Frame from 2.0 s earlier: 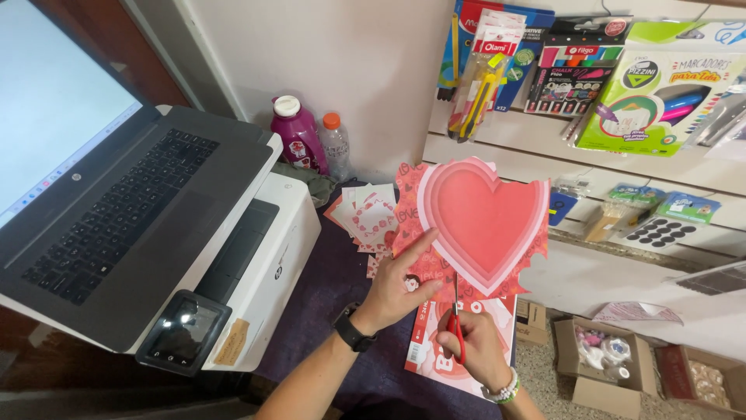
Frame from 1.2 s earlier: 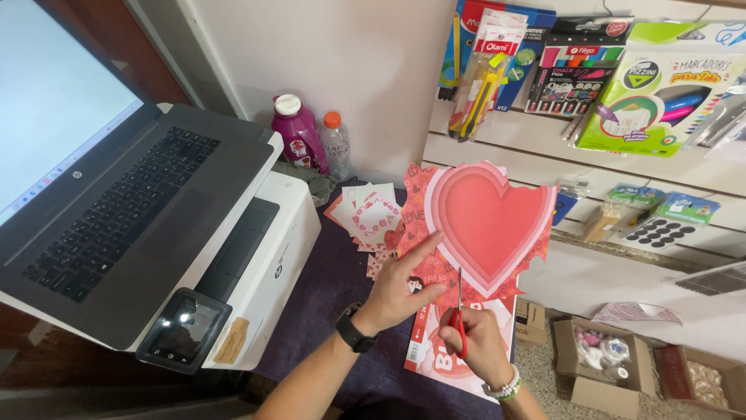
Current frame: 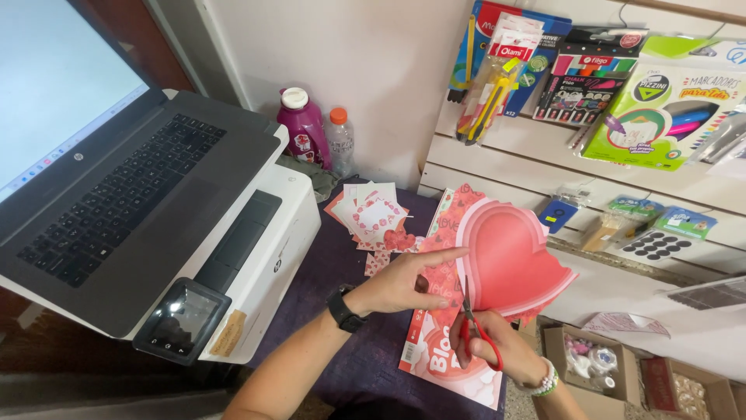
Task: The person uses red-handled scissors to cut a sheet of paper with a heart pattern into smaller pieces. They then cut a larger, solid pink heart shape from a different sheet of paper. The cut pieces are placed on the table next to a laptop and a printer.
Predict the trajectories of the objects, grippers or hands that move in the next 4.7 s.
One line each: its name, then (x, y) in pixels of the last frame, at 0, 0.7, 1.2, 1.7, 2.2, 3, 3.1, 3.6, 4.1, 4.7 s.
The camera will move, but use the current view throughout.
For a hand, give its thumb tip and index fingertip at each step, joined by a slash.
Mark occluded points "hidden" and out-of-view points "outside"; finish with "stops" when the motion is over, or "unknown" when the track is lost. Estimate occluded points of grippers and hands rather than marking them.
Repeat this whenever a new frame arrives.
red-handled scissors: (471, 321) (477, 317) (475, 314) (474, 312) (474, 308) (476, 313) (479, 317) (552, 252) (572, 214) (576, 214)
paper with large pink heart: (508, 259) (512, 258) (510, 257) (506, 257) (504, 257) (496, 251) (488, 246) (487, 285) (514, 254) (505, 251)
left hand: (447, 302)/(471, 250) (452, 299)/(475, 246) (450, 298)/(475, 246) (451, 296)/(474, 244) (451, 298)/(477, 248) (446, 292)/(467, 237) (445, 291)/(464, 234) (443, 315)/(466, 242) (446, 272)/(433, 218) (437, 260)/(421, 213)
right hand: (472, 339)/(458, 354) (482, 336)/(467, 350) (480, 335)/(463, 351) (478, 333)/(470, 350) (473, 330)/(474, 352) (465, 336)/(467, 347) (473, 342)/(468, 347) (504, 272)/(516, 250) (525, 218)/(541, 211) (528, 212)/(543, 210)

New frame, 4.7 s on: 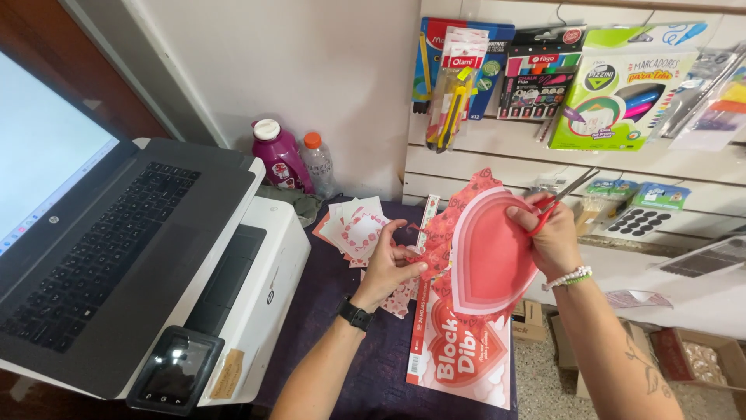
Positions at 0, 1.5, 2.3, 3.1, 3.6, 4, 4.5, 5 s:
red-handled scissors: (551, 204) (616, 283) (540, 230) (471, 333) (469, 322) stops
paper with large pink heart: (490, 250) (547, 296) (500, 301) (467, 259) (474, 258) (472, 256) (472, 256) (483, 259)
left hand: (426, 268)/(404, 223) (377, 254)/(377, 254) (441, 288)/(453, 274) (426, 287)/(439, 252) (436, 301)/(455, 262) stops
right hand: (506, 208)/(520, 205) (585, 269)/(588, 270) (501, 248)/(505, 227) (475, 362)/(487, 367) (466, 350)/(471, 353) (462, 355)/(468, 350) (459, 351)/(467, 351) (451, 347)/(474, 349)

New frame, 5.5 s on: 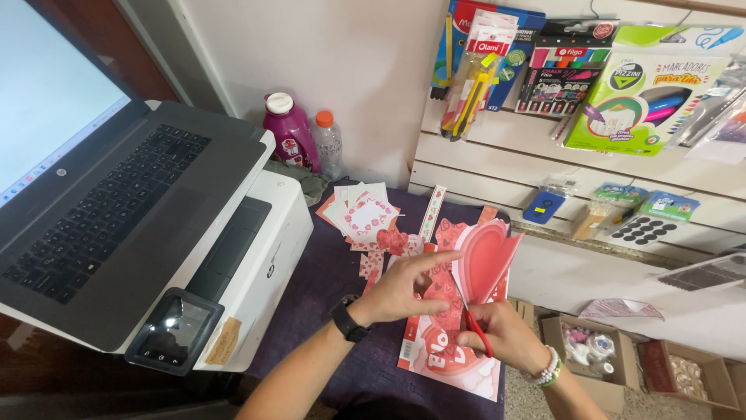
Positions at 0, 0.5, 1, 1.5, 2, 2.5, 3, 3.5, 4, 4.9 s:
red-handled scissors: (470, 315) (469, 315) (469, 319) (464, 309) (460, 303) (457, 304) (453, 299) (449, 296) (451, 295) (443, 298)
paper with large pink heart: (485, 259) (467, 255) (476, 255) (470, 251) (480, 252) (472, 254) (476, 253) (474, 254) (468, 244) (471, 260)
left hand: (447, 302)/(464, 256) (442, 291)/(455, 245) (445, 292)/(454, 245) (447, 296)/(454, 249) (444, 292)/(447, 256) (443, 291)/(443, 266) (442, 294)/(442, 268) (441, 295)/(441, 268) (444, 295)/(443, 272) (435, 289)/(437, 268)
right hand: (456, 342)/(474, 345) (454, 338)/(476, 346) (454, 330)/(467, 345) (450, 316)/(459, 338) (444, 315)/(460, 333) (439, 315)/(447, 330) (443, 309)/(451, 327) (439, 307)/(449, 325) (438, 296)/(437, 320) (432, 308)/(450, 321)

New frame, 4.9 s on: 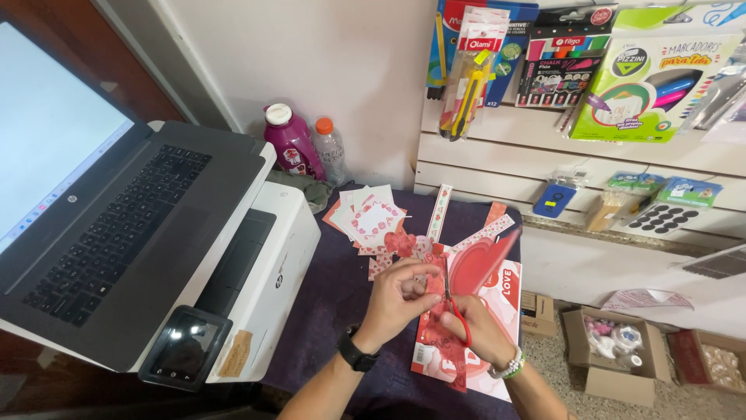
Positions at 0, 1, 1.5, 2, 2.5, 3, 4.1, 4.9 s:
red-handled scissors: (450, 303) (454, 286) (446, 276) (464, 277) (481, 271) (478, 278) (463, 293) (463, 289)
paper with large pink heart: (477, 262) (472, 255) (478, 285) (478, 285) hidden hidden hidden hidden
red patterned paper strip: hidden (444, 285) (436, 286) (426, 258) (443, 246) (436, 266) (467, 250) (463, 250)
left hand: (440, 295)/(441, 273) (446, 285)/(448, 266) (437, 274)/(436, 250) (421, 266)/(405, 235) (429, 278)/(427, 265) (429, 259)/(417, 235) (438, 274)/(438, 270) (433, 270)/(433, 264)
right hand: (438, 314)/(459, 326) (443, 284)/(449, 313) (434, 271)/(437, 294) (433, 289)/(441, 291) (449, 278)/(454, 279) (454, 288)/(461, 285) (453, 305)/(438, 310) (449, 299)/(455, 316)

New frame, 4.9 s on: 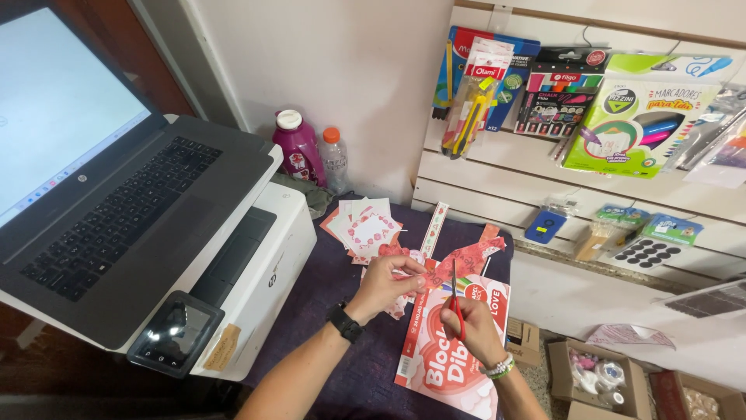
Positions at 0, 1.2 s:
red-handled scissors: (455, 301) (462, 319)
red patterned paper strip: (457, 262) (446, 291)
left hand: (427, 279)/(427, 274) (409, 284)/(414, 282)
right hand: (440, 309)/(444, 327) (451, 343)/(474, 346)

